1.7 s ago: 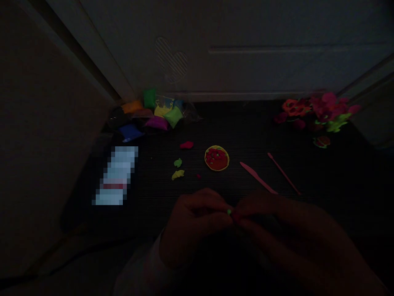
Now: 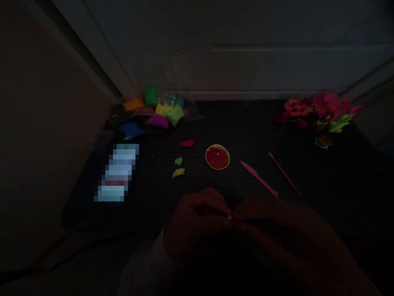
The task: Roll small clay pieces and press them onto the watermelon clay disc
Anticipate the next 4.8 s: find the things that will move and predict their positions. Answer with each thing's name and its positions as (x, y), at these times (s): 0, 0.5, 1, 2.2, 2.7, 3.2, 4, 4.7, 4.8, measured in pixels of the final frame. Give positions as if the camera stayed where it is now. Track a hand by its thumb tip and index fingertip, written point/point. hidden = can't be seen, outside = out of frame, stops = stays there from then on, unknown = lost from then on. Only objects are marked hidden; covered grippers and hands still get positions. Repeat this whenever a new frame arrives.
tiny green clay bit: (230, 217) (228, 211) (226, 198) (234, 149) hidden hidden hidden hidden hidden
small red clay berry: (235, 220) (232, 214) (229, 201) (235, 153) (224, 160) (220, 162) (219, 159) (222, 160) (221, 162)
left hand: (233, 227)/(230, 218) (229, 215)/(228, 211) (226, 207)/(225, 197) (200, 146)/(201, 136) (203, 152)/(205, 142) (204, 154)/(208, 145) (215, 160)/(215, 159) (208, 156)/(211, 154) (207, 155)/(209, 155)
right hand: (243, 231)/(233, 226) (238, 221)/(230, 214) (234, 210)/(226, 203) (238, 160)/(235, 155) (230, 164)/(228, 160) (224, 163)/(221, 161) stops

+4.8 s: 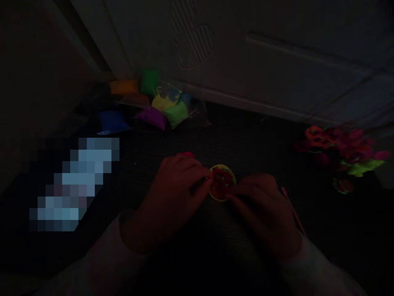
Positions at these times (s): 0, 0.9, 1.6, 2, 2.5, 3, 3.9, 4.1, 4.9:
small red clay berry: (226, 194) (222, 191) (219, 192) (216, 192) (211, 188) (215, 192) (239, 186) (239, 187) (233, 175)
left hand: (210, 181)/(212, 180) (209, 180)/(210, 179) (204, 180)/(211, 178) (203, 181)/(210, 180) (203, 185)/(210, 186) (206, 186)/(210, 183) (207, 182)/(212, 169) (209, 184)/(212, 175) (210, 184)/(210, 181)
right hand: (232, 197)/(229, 192) (226, 195)/(223, 192) (221, 196)/(216, 193) (219, 195)/(216, 193) (218, 193)/(213, 191) (219, 196)/(216, 193) (242, 191)/(241, 187) (239, 191)/(237, 188) (237, 180)/(236, 177)

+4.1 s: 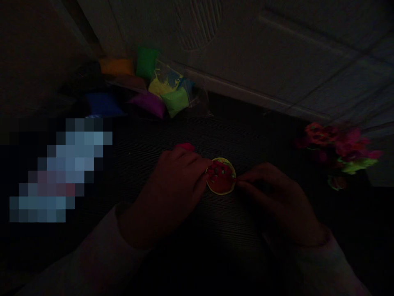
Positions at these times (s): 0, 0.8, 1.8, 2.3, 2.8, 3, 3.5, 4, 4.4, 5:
tiny green clay bit: (237, 179) hidden (234, 193) (233, 198) (239, 207) (238, 207) (236, 199) (235, 199) (244, 173) (233, 171)
small red clay berry: (239, 181) (233, 168) (237, 192) (237, 197) (238, 202) (238, 201) (235, 193) (235, 193) (244, 169) (233, 168)
left hand: (208, 177)/(212, 167) (209, 177)/(210, 174) (224, 193)/(237, 178) (224, 193)/(240, 185) (231, 201)/(243, 188) (234, 205)/(243, 187) (231, 197)/(236, 182) (230, 192)/(235, 179) (219, 170)/(226, 166) (210, 175)/(215, 171)
right hand: (239, 185)/(237, 182) (237, 174)/(236, 171) (240, 195)/(239, 192) (239, 199)/(238, 196) (242, 204)/(239, 202) (240, 204)/(238, 201) (238, 202)/(237, 195) (238, 202)/(233, 196) (247, 178)/(244, 174) (236, 172)/(234, 169)

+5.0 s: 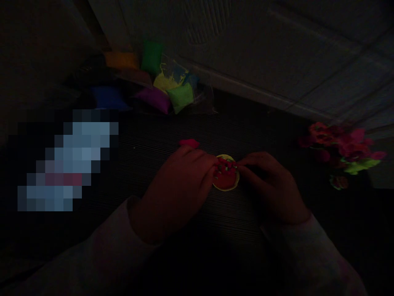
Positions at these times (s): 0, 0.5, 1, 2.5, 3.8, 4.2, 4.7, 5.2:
tiny green clay bit: (236, 168) (239, 166) (240, 178) hidden hidden hidden hidden hidden
small red clay berry: (236, 164) (238, 162) (238, 175) (238, 176) hidden hidden hidden hidden
left hand: (214, 170)/(219, 167) (209, 172)/(213, 172) (212, 173)/(213, 170) (212, 177)/(212, 175) (172, 186)/(167, 157) (162, 196)/(160, 165) (196, 156)/(203, 142) (195, 181)/(194, 170)
right hand: (239, 169)/(237, 166) (243, 169)/(240, 166) (244, 180)/(241, 177) (243, 183)/(237, 179) (357, 159)/(357, 153) outside (278, 224)/(276, 214) (273, 223)/(268, 212)

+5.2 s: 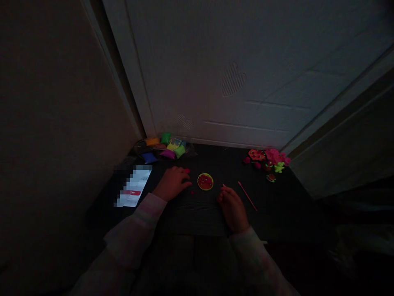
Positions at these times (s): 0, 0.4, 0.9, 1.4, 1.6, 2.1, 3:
small red clay scrap: (192, 192) (200, 194) (212, 195) (211, 196) (210, 199) hidden hidden
left hand: (192, 184)/(191, 181) (196, 193)/(196, 194) (213, 197)/(211, 189) (212, 199)/(210, 191) (211, 200)/(210, 192) (192, 185)/(212, 185) (182, 183)/(201, 176)

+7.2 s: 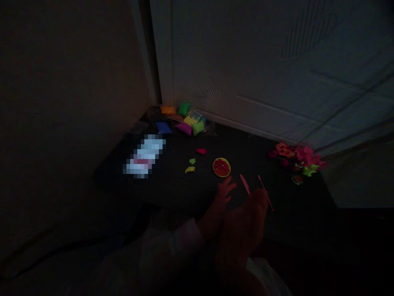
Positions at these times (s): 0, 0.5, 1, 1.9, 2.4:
left hand: (219, 183)/(233, 178) (221, 185)/(234, 180) (217, 183)/(251, 189) (184, 164)/(198, 165) (185, 166)/(195, 169)

